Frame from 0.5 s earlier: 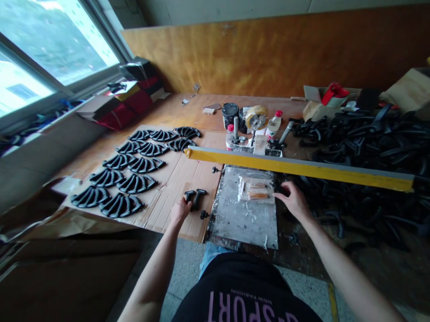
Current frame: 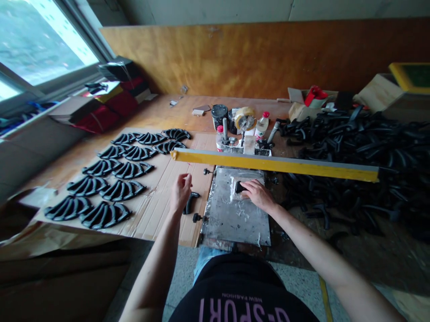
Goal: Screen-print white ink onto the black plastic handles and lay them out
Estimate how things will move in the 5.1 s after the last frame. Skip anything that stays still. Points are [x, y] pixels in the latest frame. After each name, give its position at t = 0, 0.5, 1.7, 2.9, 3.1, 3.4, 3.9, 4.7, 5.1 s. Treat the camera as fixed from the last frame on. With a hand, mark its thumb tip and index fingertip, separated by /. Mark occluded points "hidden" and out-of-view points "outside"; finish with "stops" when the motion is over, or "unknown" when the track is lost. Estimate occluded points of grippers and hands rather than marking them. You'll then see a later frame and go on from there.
screen-printing frame with green mesh and yellow edge: [262, 163] [246, 203] [245, 206] [250, 160] [250, 160] [255, 159] [246, 197] [243, 205] [243, 205]
small ink squeegee: [249, 145] [249, 145] [246, 159] [251, 147] [251, 147] [251, 147] [251, 147] [246, 190] [242, 175]
black plastic handle: [243, 187] hidden hidden hidden [176, 206] stops
black plastic handle: hidden hidden hidden [282, 206] [276, 190] [245, 187] hidden hidden hidden
left hand: [190, 176]/[191, 178] [203, 180]/[212, 182] [211, 193]/[211, 186] unknown

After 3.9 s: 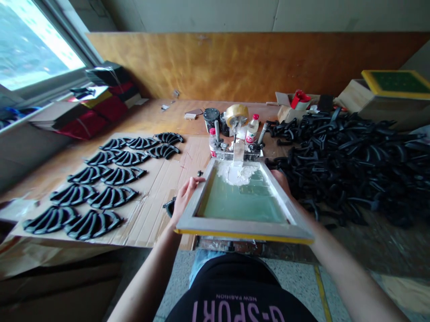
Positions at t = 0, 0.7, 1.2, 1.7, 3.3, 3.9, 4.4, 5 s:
screen-printing frame with green mesh and yellow edge: [239, 196] [237, 204] [237, 205] [250, 165] [239, 197] [237, 204] [237, 204] [250, 171]
small ink squeegee: [239, 152] [238, 187] [233, 173] [237, 150] [237, 150] [237, 184] [236, 190] [241, 148]
black plastic handle: hidden hidden hidden [259, 180] hidden hidden hidden [241, 187]
left hand: [196, 181]/[204, 183] [209, 201]/[208, 196] [207, 200]/[205, 195] [189, 157]/[202, 158] [194, 181]/[204, 184] [209, 202]/[207, 196] [208, 202]/[206, 197] [189, 160]/[202, 161]
right hand: [269, 172]/[263, 169] [242, 191]/[241, 194] [236, 179]/[231, 172] [258, 179]/[256, 176] [265, 174]/[261, 172] [241, 185]/[238, 187] [240, 191]/[235, 192] [262, 172]/[260, 172]

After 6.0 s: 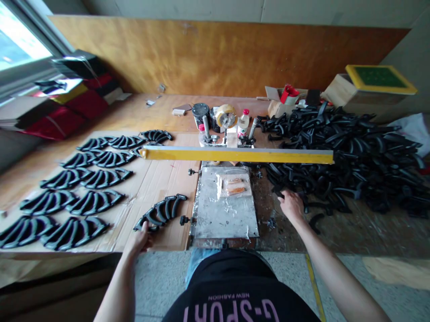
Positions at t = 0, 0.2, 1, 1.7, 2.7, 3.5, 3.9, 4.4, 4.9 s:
screen-printing frame with green mesh and yellow edge: [235, 155] [235, 155] [233, 190] [231, 200] [242, 166] [231, 149] stops
small ink squeegee: [232, 140] [232, 140] [232, 140] [228, 187] [233, 141] stops
black plastic handle: [169, 206] [169, 206] [169, 206] [169, 206] hidden [154, 212] [158, 210] [156, 205] [151, 200]
black plastic handle: [161, 210] [161, 210] [161, 210] [161, 210] [161, 210] [161, 210] [158, 215] [156, 207] [152, 202]
black plastic handle: [153, 216] [153, 216] [153, 216] [153, 216] [153, 216] [153, 216] [153, 216] [145, 210] [142, 203]
black plastic handle: [143, 224] [143, 224] [143, 227] [143, 227] [143, 227] [143, 227] [143, 227] [134, 214] [129, 205]
black plastic handle: [279, 192] [241, 184] hidden hidden [233, 184] [142, 241] [141, 240] [126, 221] [121, 212]
right hand: [279, 197]/[279, 196] [246, 188]/[243, 184] unknown

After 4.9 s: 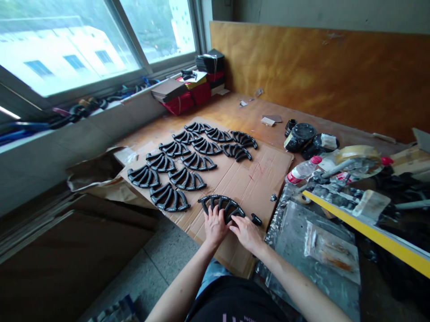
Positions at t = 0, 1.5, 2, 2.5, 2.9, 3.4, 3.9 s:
screen-printing frame with green mesh and yellow edge: [370, 231] [370, 231] [370, 231] [389, 247] [376, 280] [315, 263] [314, 263]
small ink squeegee: [371, 206] [371, 206] [371, 206] [371, 206] [371, 206] [354, 233] [358, 263]
roll of clear packing tape: [359, 162] [359, 162] [359, 162] [359, 162] [367, 158] [351, 154] [352, 154]
black plastic handle: [234, 210] hidden hidden hidden [254, 178] stops
black plastic handle: [228, 207] hidden hidden hidden [249, 176] stops
black plastic handle: [221, 204] hidden hidden hidden [245, 175] stops
black plastic handle: [214, 202] hidden hidden [238, 173] stops
black plastic handle: [205, 204] hidden hidden [233, 172] stops
black plastic handle: hidden outside [385, 289] [337, 251] hidden hidden hidden
left hand: [228, 220]/[223, 210] [240, 225]/[227, 213] [253, 219]/[244, 211] [302, 209]/[296, 200] [335, 232]/[327, 231] [293, 245]/[283, 228] [294, 246]/[283, 229]
right hand: [232, 226]/[231, 217] outside [388, 299]/[381, 286] [332, 262]/[327, 245] unknown

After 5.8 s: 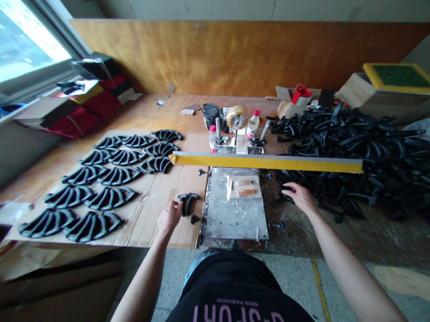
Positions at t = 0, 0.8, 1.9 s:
screen-printing frame with green mesh and yellow edge: [257, 162] [247, 187] [240, 202]
small ink squeegee: [242, 144] [242, 144] [239, 190]
left hand: [183, 203]/[180, 207] [195, 176]/[205, 177] [211, 203]/[209, 196]

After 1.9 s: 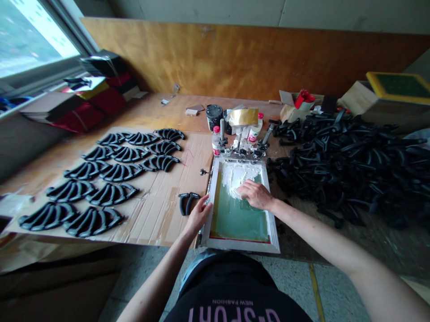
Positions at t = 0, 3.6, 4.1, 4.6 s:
screen-printing frame with green mesh and yellow edge: [241, 203] [258, 178] [248, 199] [260, 175]
small ink squeegee: [241, 191] [240, 152] stops
left hand: [212, 203]/[210, 196] [200, 158]/[212, 164] [206, 184]/[212, 188] [201, 157]/[213, 162]

